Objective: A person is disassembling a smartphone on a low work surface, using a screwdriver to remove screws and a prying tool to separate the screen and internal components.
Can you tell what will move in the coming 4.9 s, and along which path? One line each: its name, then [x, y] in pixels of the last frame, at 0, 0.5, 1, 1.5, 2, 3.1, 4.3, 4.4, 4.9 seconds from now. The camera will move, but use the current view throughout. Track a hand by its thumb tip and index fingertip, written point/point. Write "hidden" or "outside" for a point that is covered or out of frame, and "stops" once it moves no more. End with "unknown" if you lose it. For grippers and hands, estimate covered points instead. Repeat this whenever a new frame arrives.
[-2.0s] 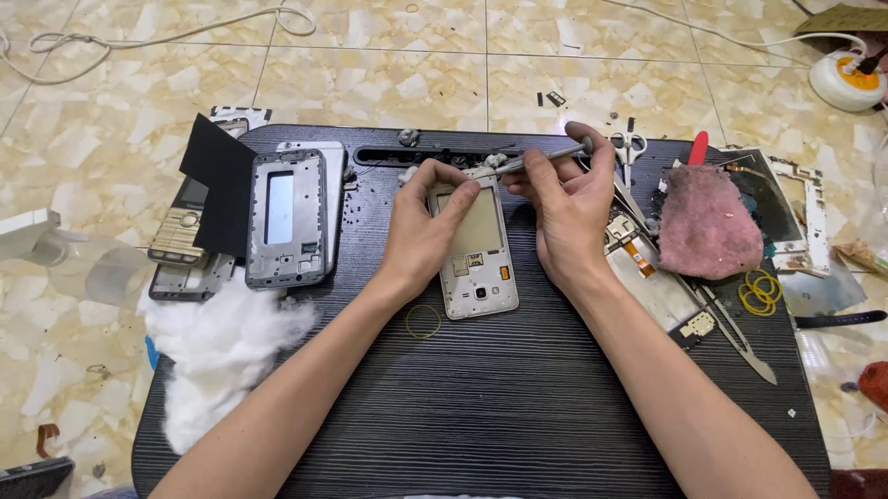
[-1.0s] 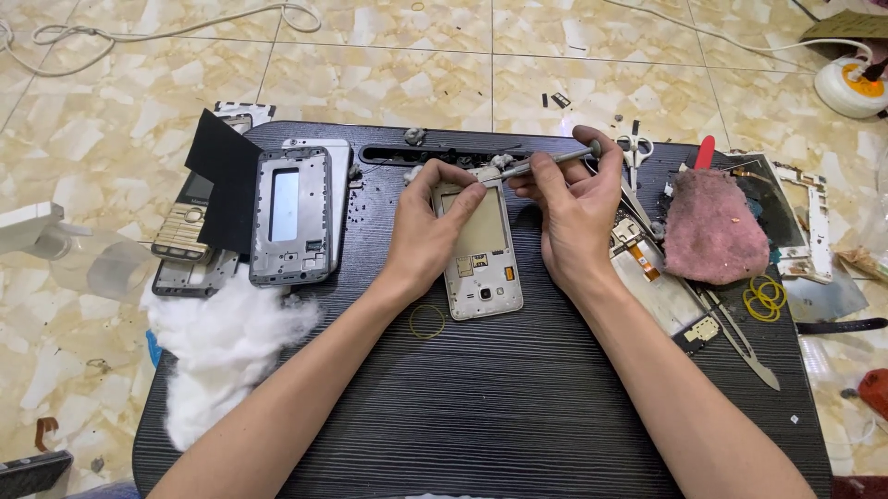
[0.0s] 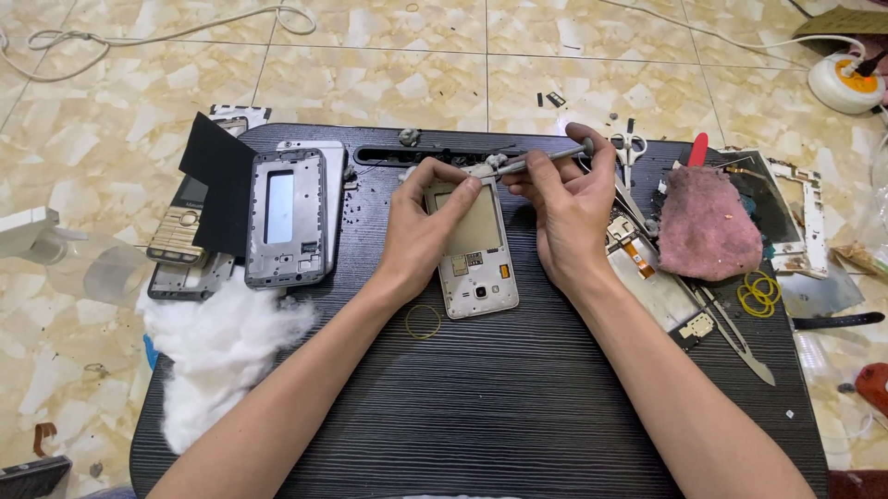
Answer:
gray precision screwdriver: [538, 161] [538, 162] [537, 163] [541, 160] [545, 163] [537, 157] [515, 151] [518, 146] [514, 152]
left hand: [481, 183]/[474, 182] [481, 186]/[476, 182] [486, 191]/[479, 187] [486, 189]/[482, 183] [479, 186]/[484, 180] [474, 196]/[458, 161] [481, 210]/[478, 188] stops
right hand: [535, 152]/[577, 127] [537, 152]/[579, 130] [532, 154]/[572, 127] [543, 151]/[580, 131] [545, 149]/[585, 131] [530, 149]/[596, 115] [488, 175]/[539, 101] [487, 168]/[541, 92] [481, 169]/[543, 99]

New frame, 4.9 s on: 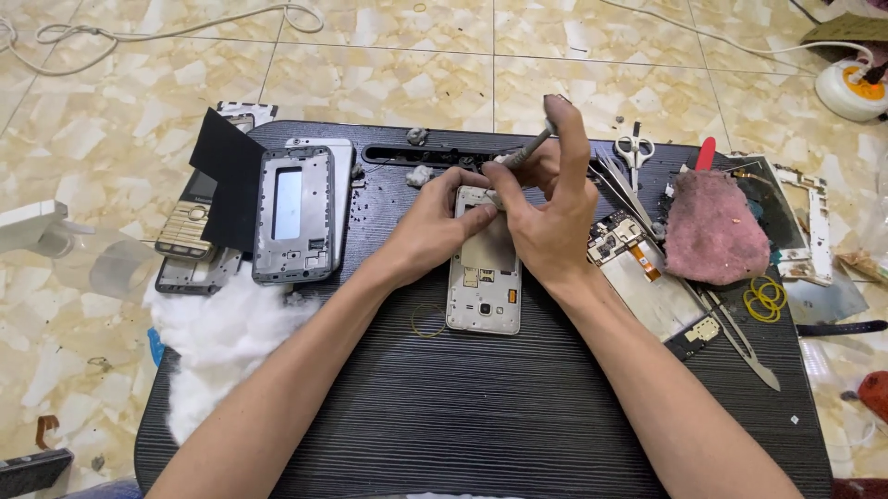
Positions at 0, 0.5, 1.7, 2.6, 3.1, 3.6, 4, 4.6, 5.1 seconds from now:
right hand: [492, 168]/[557, 99] [512, 161]/[574, 95] [503, 165]/[565, 100] [492, 170]/[546, 111] [502, 167]/[558, 101] [495, 166]/[557, 105] [489, 170]/[552, 107] [502, 164]/[555, 102] [497, 170]/[544, 106]

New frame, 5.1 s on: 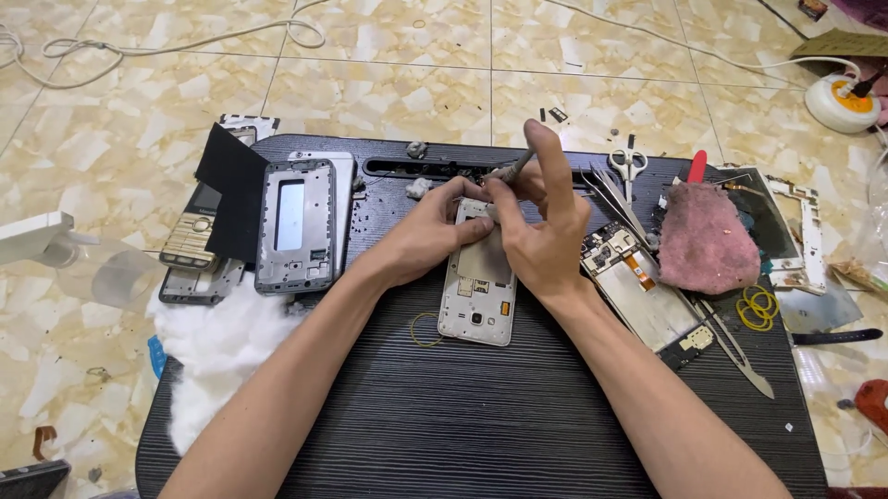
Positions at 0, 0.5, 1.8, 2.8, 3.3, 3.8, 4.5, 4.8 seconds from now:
white smartphone with exposed back: [481, 270] [482, 269] [454, 207] [460, 194] [462, 195] [468, 197] stops
gray precision screwdriver: [518, 166] [520, 161] [569, 169] [559, 184] stops
left hand: [486, 223]/[486, 201] [486, 221]/[486, 200] [416, 181]/[389, 179] [411, 196]/[381, 163] [414, 195]/[388, 158] [421, 195]/[398, 160] stops
right hand: [493, 181]/[538, 120] [494, 179]/[549, 113] [552, 183]/[554, 167] [537, 183]/[541, 160] [537, 187]/[542, 155] [535, 186]/[536, 156] stops

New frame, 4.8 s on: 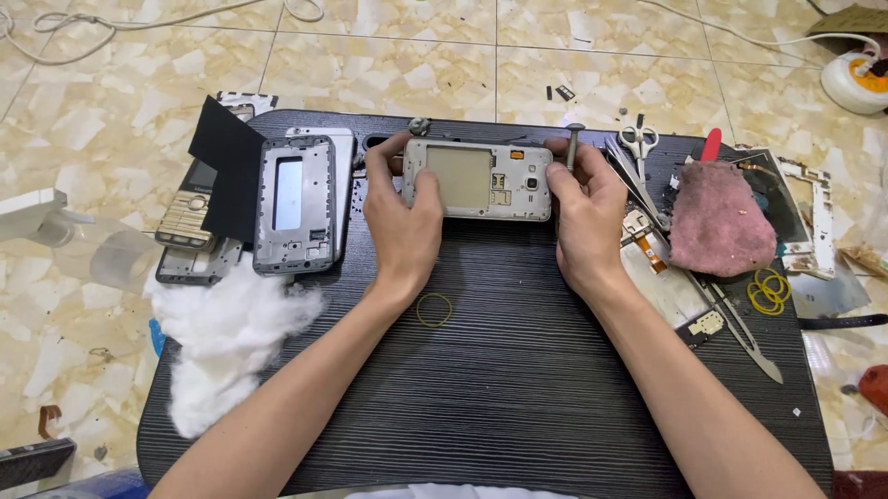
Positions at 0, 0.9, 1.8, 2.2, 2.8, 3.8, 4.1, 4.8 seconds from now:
white smartphone with exposed back: [477, 180] [490, 225] [507, 270] [508, 293] [507, 300] [508, 292] stops
gray precision screwdriver: [570, 164] [565, 184] [533, 179] [563, 162] [542, 155] [495, 154] [489, 158] [483, 161]
small dirty cotton wad: hidden hidden [421, 166] [421, 166] [421, 166] [421, 166] [409, 175] [401, 175]
left hand: [426, 175]/[406, 135] [475, 176]/[459, 142] [508, 202]/[505, 183] [504, 225]/[502, 205] [501, 231]/[498, 215] [499, 230]/[483, 212] [497, 230]/[481, 215] [498, 229]/[478, 216]
right hand: [545, 172]/[545, 140] [552, 184]/[542, 174] [527, 194]/[510, 184] [559, 153]/[532, 170] [565, 117]/[557, 133] [509, 154]/[510, 142] [508, 156]/[509, 143] [493, 159]/[491, 145]

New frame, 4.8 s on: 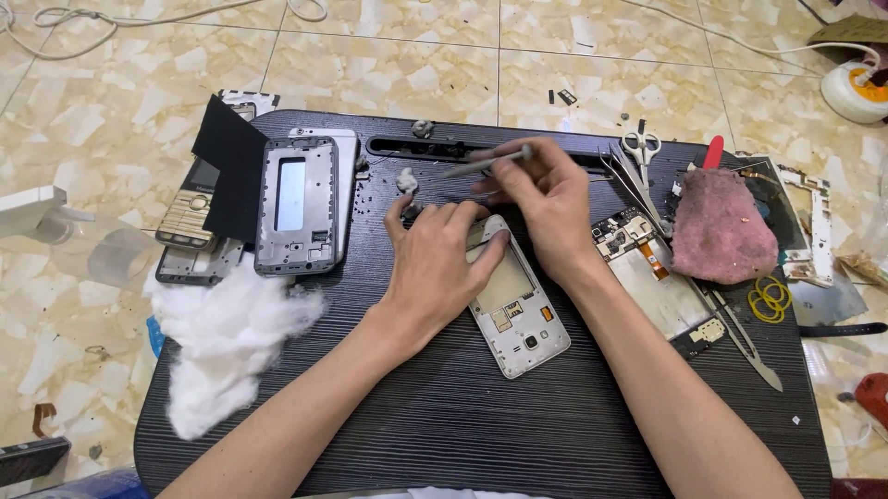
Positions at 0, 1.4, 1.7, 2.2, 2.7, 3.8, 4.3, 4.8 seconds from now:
white smartphone with exposed back: [509, 295] [490, 244] [490, 245] [491, 243] [490, 246] [491, 245] [492, 244] [496, 254]
gray precision screwdriver: [487, 164] [546, 156] [540, 161] [542, 160] [539, 162] [540, 163] stops
left hand: [501, 232]/[480, 218] [495, 188]/[473, 162] [487, 184]/[478, 168] [480, 186]/[478, 174] [481, 189]/[474, 180] [482, 191]/[471, 185] [484, 191]/[473, 184] [490, 200]/[483, 192]
right hand: [498, 161]/[495, 147] [583, 146]/[579, 147] [577, 152]/[575, 150] [580, 150]/[576, 148] [577, 149]/[575, 147] [575, 152]/[574, 149] [572, 151]/[575, 148] [557, 156]/[609, 125]

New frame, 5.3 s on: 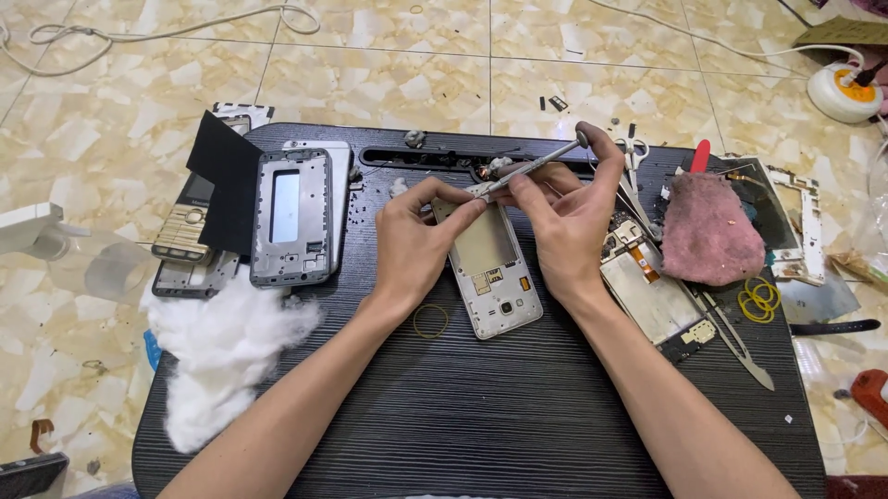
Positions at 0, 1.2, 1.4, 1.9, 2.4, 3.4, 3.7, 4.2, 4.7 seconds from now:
gray precision screwdriver: [531, 166] [570, 158] [562, 162] [558, 164] stops
right hand: [517, 176]/[586, 125] [557, 164]/[633, 122] [546, 170]/[622, 124] [544, 173]/[617, 125] [546, 172]/[616, 126] [546, 172]/[612, 127] stops

